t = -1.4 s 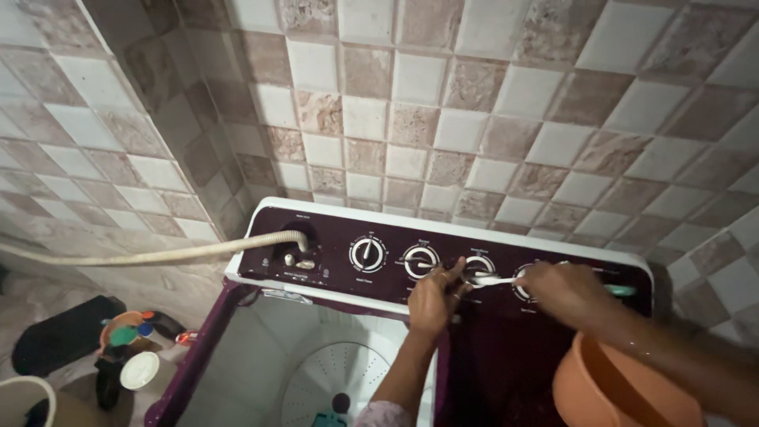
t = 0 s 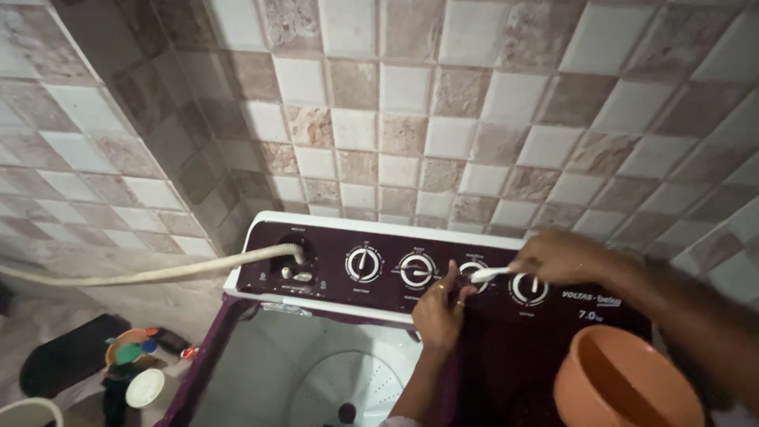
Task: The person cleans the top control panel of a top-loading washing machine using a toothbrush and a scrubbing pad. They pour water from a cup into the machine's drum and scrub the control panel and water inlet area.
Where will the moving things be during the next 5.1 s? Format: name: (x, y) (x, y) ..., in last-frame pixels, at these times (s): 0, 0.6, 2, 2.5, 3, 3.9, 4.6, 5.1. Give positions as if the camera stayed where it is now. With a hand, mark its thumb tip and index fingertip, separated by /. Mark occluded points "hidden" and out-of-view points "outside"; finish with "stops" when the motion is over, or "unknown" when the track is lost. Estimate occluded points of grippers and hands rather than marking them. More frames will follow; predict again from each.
white and green toothbrush: (540, 266) (553, 261) (537, 229) (537, 243) (572, 248) (567, 228) (566, 234) (654, 313)
left hand: (471, 288)/(455, 258) (457, 300)/(460, 282) (516, 302)/(501, 302) (517, 299)/(503, 302) (525, 305)/(506, 282) (511, 317)/(526, 274) stops
right hand: (511, 273)/(524, 275) (522, 268)/(537, 274) (525, 261)/(535, 256) (526, 267)/(539, 257) (553, 270)/(557, 267) (551, 254)/(552, 248) (552, 257)/(553, 251) (631, 305)/(644, 311)

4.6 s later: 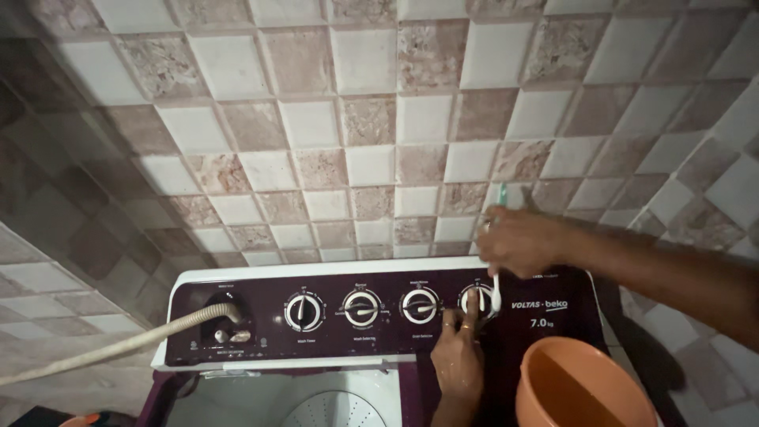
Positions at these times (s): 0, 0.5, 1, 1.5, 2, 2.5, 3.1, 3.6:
white and green toothbrush: (498, 247) (599, 306) (571, 398) stops
orange plastic mug: (584, 387) (584, 387) (584, 387) (622, 348) (577, 260) (461, 229) (366, 285) (263, 404)
left hand: (470, 340)/(472, 290) (471, 338)/(468, 291) (487, 338)/(498, 306) (565, 297)/(576, 257) (545, 272)/(536, 244) (442, 289)/(436, 253) (284, 292)/(263, 266) (108, 359)/(121, 348)
right hand: (492, 270)/(494, 262) (579, 299)/(593, 302) (640, 385)/(630, 337) (632, 362)/(638, 317) (591, 304)/(595, 240) (434, 284)/(425, 264) (395, 334)/(418, 280) outside/(322, 404)

